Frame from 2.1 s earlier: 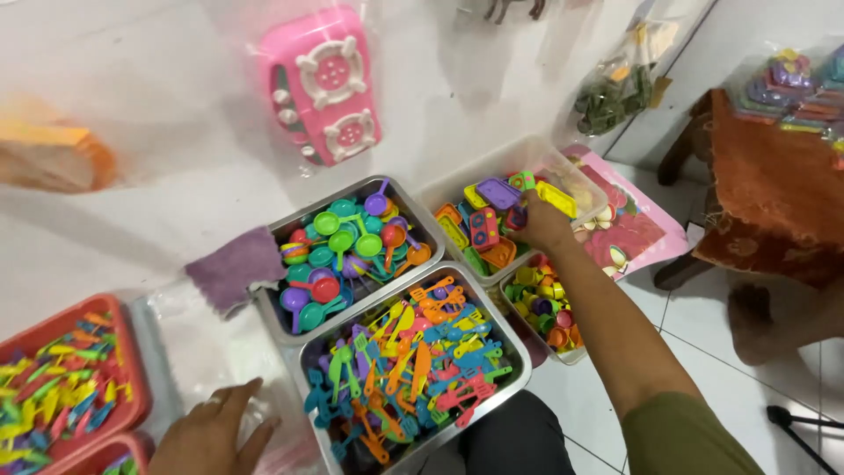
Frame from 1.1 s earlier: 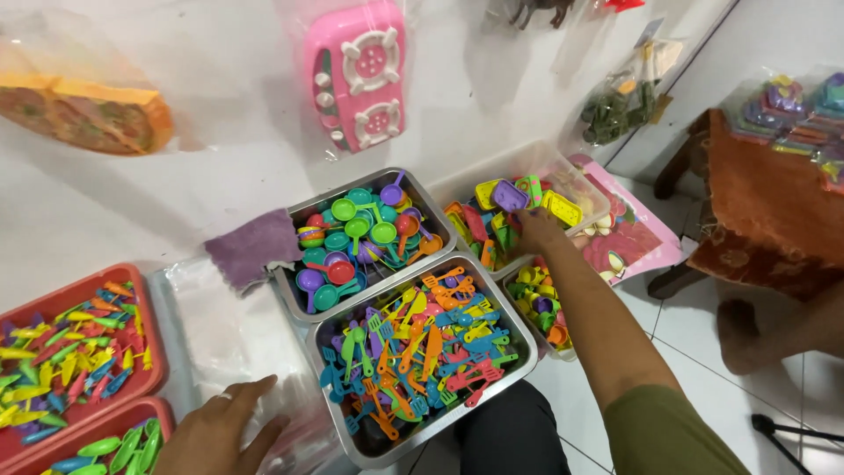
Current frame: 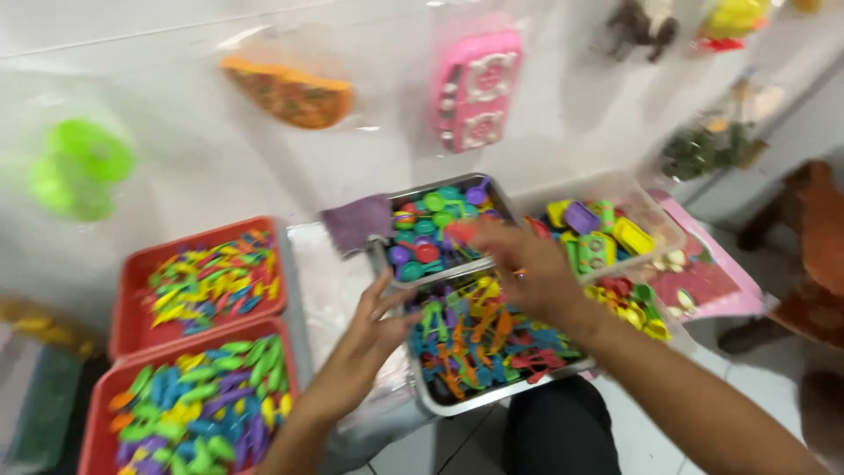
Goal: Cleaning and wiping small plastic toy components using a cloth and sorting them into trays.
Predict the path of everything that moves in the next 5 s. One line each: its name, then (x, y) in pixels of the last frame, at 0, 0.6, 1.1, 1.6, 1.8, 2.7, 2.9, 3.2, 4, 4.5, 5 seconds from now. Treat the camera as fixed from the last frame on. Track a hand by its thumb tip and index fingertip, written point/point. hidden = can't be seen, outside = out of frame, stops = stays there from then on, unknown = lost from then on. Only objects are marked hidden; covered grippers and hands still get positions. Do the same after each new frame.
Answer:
red toy stove with blue burners: (463, 235) (237, 316) (312, 307) (317, 285) (316, 286) (312, 288) (307, 291) (300, 293) (293, 305) (302, 306) (289, 311)
purple and grey cloth: (357, 222) (361, 224) (339, 269) (326, 328) (339, 301) (342, 305) (336, 330) (327, 339) (337, 335) (323, 361) (339, 325)
left hand: (401, 326)/(392, 273) (143, 293)/(195, 270) (247, 273)/(273, 244) (258, 290)/(317, 238) (287, 288)/(349, 249) (282, 285)/(314, 244) (264, 284)/(315, 242) (254, 287)/(302, 247) (242, 288)/(283, 249) (243, 280)/(295, 239) (224, 286)/(279, 243)
right hand: (496, 259)/(477, 239) (381, 251)/(363, 220) (330, 294)/(330, 283) (337, 361)/(306, 332) (341, 343)/(322, 302) (349, 321)/(332, 300) (347, 342)/(327, 324) (336, 359)/(320, 342) (343, 353)/(320, 329) (339, 374)/(318, 360) (350, 354)/(322, 329)

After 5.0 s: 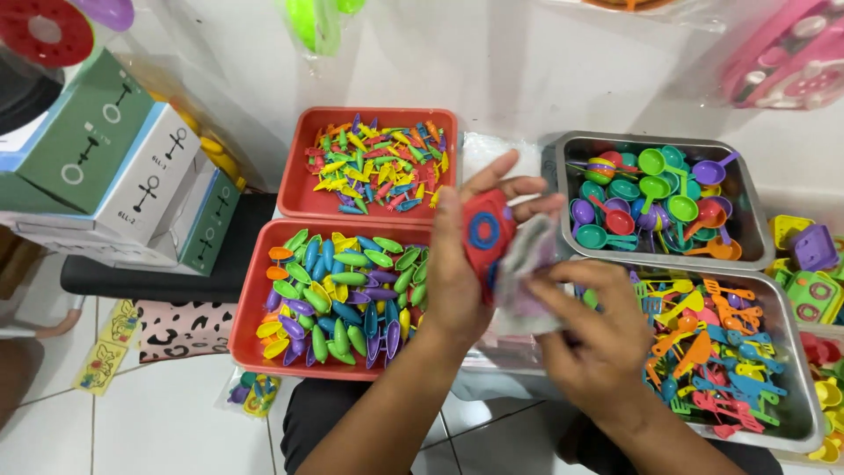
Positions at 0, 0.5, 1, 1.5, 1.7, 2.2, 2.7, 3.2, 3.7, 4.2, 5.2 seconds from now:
red toy stove with blue burners: (488, 243) (518, 241) (526, 270) (618, 235) (628, 238) (586, 249) (585, 252) (538, 296) (524, 223) (510, 211) (461, 215)
purple and grey cloth: (527, 277) (542, 268) (560, 265) (682, 225) (700, 227) (646, 240) (633, 255) (597, 272) (562, 264) (512, 275) (500, 288)
left hand: (445, 191)/(510, 156) (493, 208)/(545, 170) (549, 236)/(575, 192) (617, 284)/(602, 199) (637, 307)/(612, 209) (567, 264)/(600, 230) (595, 265)/(598, 270) (543, 245)/(527, 301) (525, 222)/(546, 201) (470, 208)/(502, 155) (410, 191)/(447, 144)
right hand: (543, 319)/(528, 280) (556, 309)/(539, 265) (556, 299)/(560, 283) (635, 244)/(652, 213) (652, 246)/(668, 216) (603, 242)/(603, 253) (618, 239)/(621, 214) (594, 263)/(590, 234) (570, 286)/(562, 235) (527, 324)/(512, 259) (534, 328)/(505, 260)

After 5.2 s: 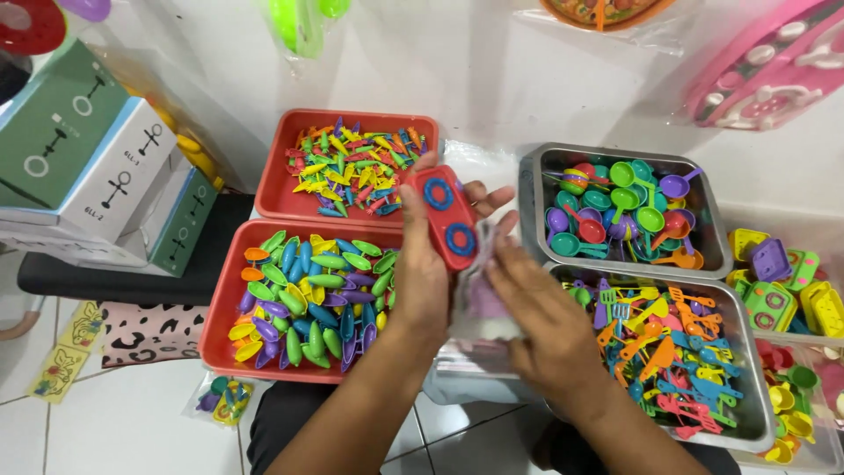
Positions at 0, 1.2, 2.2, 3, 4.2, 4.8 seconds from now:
red toy stove with blue burners: (447, 218) (528, 257) (529, 244) (533, 238) (563, 246) (543, 258)
purple and grey cloth: (483, 290) (591, 268) (552, 277) (530, 295) (584, 311) (566, 284)
left hand: (399, 192)/(436, 148) (521, 224)/(516, 242) (512, 224)/(546, 194) (494, 223)/(540, 197) (561, 266)/(580, 210) (536, 247)/(563, 214)
right hand: (515, 331)/(489, 263) (588, 274)/(589, 255) (543, 268)/(544, 241) (521, 298)/(520, 266) (568, 285)/(564, 270) (554, 276)/(566, 241)

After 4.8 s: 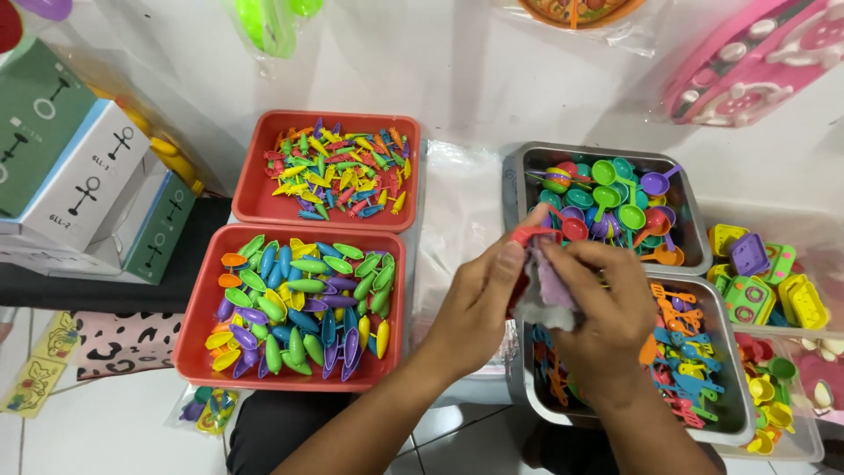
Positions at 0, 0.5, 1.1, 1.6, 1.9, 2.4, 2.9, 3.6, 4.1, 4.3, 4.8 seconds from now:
red toy stove with blue burners: (524, 260) (514, 259) (491, 240) (496, 239) (505, 238) (509, 239) (499, 245) (496, 247) (507, 240) stops
purple and grey cloth: (549, 285) (563, 288) (522, 312) (534, 314) (515, 320) (519, 319) (551, 308) (548, 292) (525, 310) (512, 321) (519, 315)
left hand: (516, 249)/(544, 214) (506, 236)/(543, 211) (454, 214)/(502, 181) (459, 229)/(505, 184) (476, 237)/(517, 193) (479, 234)/(522, 198) (474, 223)/(511, 191) (463, 226)/(504, 190) (472, 227)/(521, 199) (474, 229)/(520, 197) (478, 232)/(521, 196)
right hand: (536, 277)/(548, 242) (566, 268)/(551, 249) (515, 321)/(515, 273) (521, 307)/(522, 268) (510, 327)/(498, 277) (504, 319)/(498, 282) (529, 297)/(536, 273) (531, 285)/(538, 252) (512, 309)/(506, 277) (500, 326)/(494, 293) (506, 315)/(498, 279)

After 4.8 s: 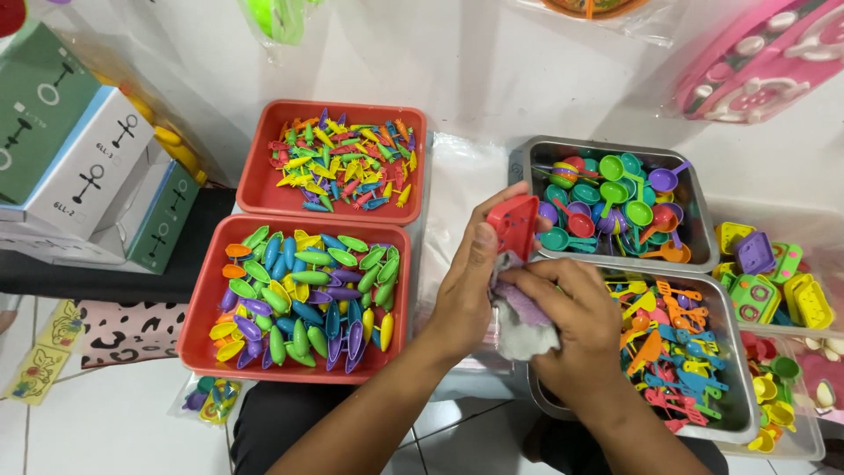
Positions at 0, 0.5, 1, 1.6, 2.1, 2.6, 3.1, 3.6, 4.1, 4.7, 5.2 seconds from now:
red toy stove with blue burners: (513, 234) (526, 252) (522, 247) (530, 243) (530, 256) (525, 253) (517, 240) (521, 234) (525, 243) (528, 238) (537, 241)
purple and grey cloth: (522, 311) (550, 304) (532, 314) (555, 321) (550, 300) (558, 274) (540, 299) (530, 300) (546, 287) (533, 308) (550, 294)
left hand: (483, 226)/(526, 190) (504, 242)/(545, 205) (495, 232)/(536, 207) (506, 237)/(545, 208) (517, 244)/(555, 226) (518, 236)/(550, 221) (492, 226)/(534, 196) (499, 214)/(548, 236) (506, 228)/(551, 212) (504, 233)/(547, 208) (518, 243)/(550, 208)
right hand: (510, 311)/(502, 274) (525, 292)/(527, 269) (510, 310)/(511, 282) (526, 307)/(519, 276) (535, 294)/(530, 258) (541, 266)/(550, 231) (521, 296)/(521, 260) (512, 281)/(512, 263) (537, 269)/(538, 254) (514, 301)/(517, 268) (534, 277)/(536, 250)

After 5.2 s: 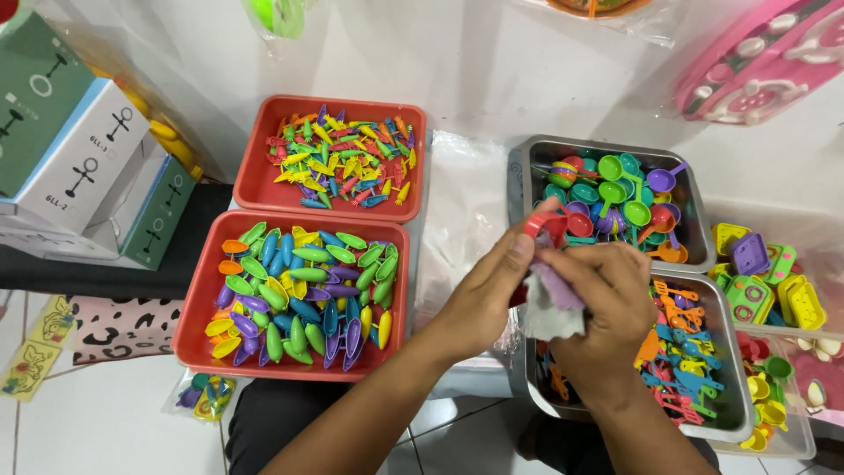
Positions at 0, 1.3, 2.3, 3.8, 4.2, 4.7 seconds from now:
red toy stove with blue burners: (541, 240) (524, 221) (510, 237) (529, 261) (520, 239) (500, 233)
purple and grey cloth: (553, 293) (533, 319) (561, 302) (561, 294) (576, 289) (554, 299)
left hand: (521, 241)/(553, 208) (509, 240)/(533, 181) (486, 217)/(525, 182) (527, 239)/(554, 212) (526, 237)/(515, 186) (499, 226)/(519, 212)
right hand: (536, 277)/(539, 250) (526, 288)/(524, 279) (546, 288)/(557, 260) (533, 268)/(536, 252) (559, 263)/(563, 257) (535, 283)/(544, 260)

